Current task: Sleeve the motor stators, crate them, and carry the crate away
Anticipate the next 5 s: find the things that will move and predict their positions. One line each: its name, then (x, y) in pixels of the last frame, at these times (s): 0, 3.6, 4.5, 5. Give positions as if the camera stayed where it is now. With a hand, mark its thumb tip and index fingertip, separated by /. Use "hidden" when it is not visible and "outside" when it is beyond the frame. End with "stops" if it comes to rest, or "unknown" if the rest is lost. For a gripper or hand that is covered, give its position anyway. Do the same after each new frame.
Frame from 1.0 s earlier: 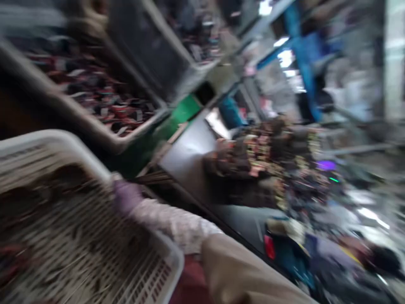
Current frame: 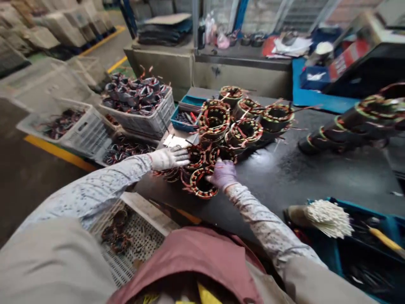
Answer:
wound motor stator: (203, 181) (124, 230) stops
wound motor stator: (223, 156) (134, 217) stops
wound motor stator: (194, 156) (140, 267) hidden hidden
wound motor stator: (170, 162) (154, 265) hidden hidden
left hand: (172, 161)/(182, 164) (144, 261)/(139, 259) (128, 245)/(133, 235) (163, 186)/(155, 170)
right hand: (203, 177)/(214, 162) (131, 221)/(132, 208) (138, 233)/(136, 219) (206, 182)/(214, 165)

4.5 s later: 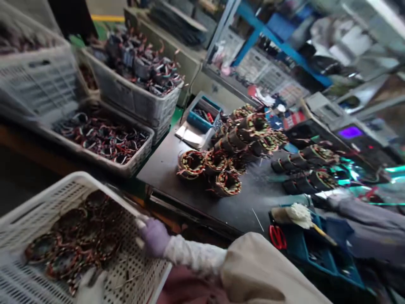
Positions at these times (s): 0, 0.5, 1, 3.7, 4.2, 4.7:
wound motor stator: (235, 165) (235, 164) (235, 165) hidden hidden (126, 221)
wound motor stator: (228, 183) (220, 183) (219, 185) hidden hidden (123, 250)
wound motor stator: (215, 162) (215, 162) (215, 162) hidden hidden (105, 288)
wound motor stator: (191, 164) (190, 164) (196, 171) hidden hidden (132, 291)
left hand: (110, 260)/(114, 245) (190, 178)/(181, 158) (188, 174)/(187, 156) unknown
right hand: (137, 239)/(133, 219) (225, 182)/(231, 167) (222, 182)/(226, 174) unknown

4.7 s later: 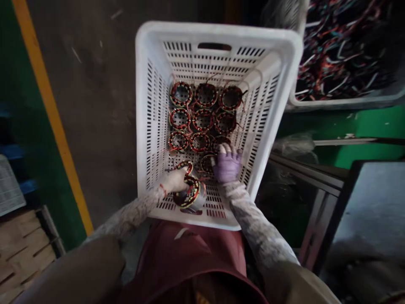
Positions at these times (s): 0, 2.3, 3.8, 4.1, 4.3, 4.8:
wound motor stator: (184, 171) hidden (186, 160) stops
wound motor stator: (190, 194) hidden (172, 171) stops
wound motor stator: hidden (355, 255) hidden hidden (198, 179) (198, 174)
wound motor stator: hidden outside hidden hidden (217, 180) (217, 177)
left hand: (189, 188)/(187, 175) (354, 280)/(370, 252) (153, 180)/(143, 162) (154, 181)/(146, 168) (153, 182)/(147, 170) (151, 181)/(139, 167)
right hand: (215, 160)/(221, 147) (371, 284)/(366, 291) unknown

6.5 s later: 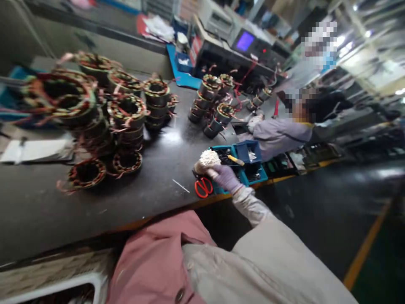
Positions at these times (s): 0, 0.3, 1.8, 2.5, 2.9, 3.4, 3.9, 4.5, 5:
right hand: (208, 171)/(204, 169) (222, 156)/(223, 155) (66, 301)/(72, 294) (111, 259)/(115, 253) (96, 282)/(102, 276) (107, 292)/(110, 286) outside outside/(80, 303) (69, 299)/(77, 295)

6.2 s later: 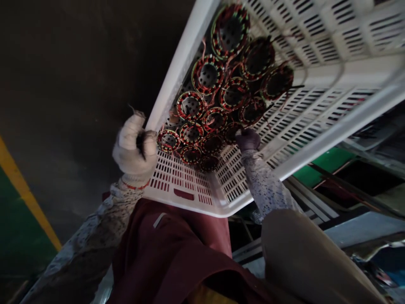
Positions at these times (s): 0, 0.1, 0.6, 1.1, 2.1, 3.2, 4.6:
left hand: (151, 134)/(138, 114) (153, 135)/(140, 116) (151, 135)/(141, 115) (153, 134)/(146, 116) (154, 135)/(146, 119) (150, 135)/(140, 116) (152, 134)/(145, 117)
right hand: (238, 130)/(238, 134) (240, 121)/(238, 126) (215, 119)/(218, 120) (194, 107)/(198, 108) (244, 67)/(245, 75) (254, 108)/(256, 111) (259, 61)/(262, 63)

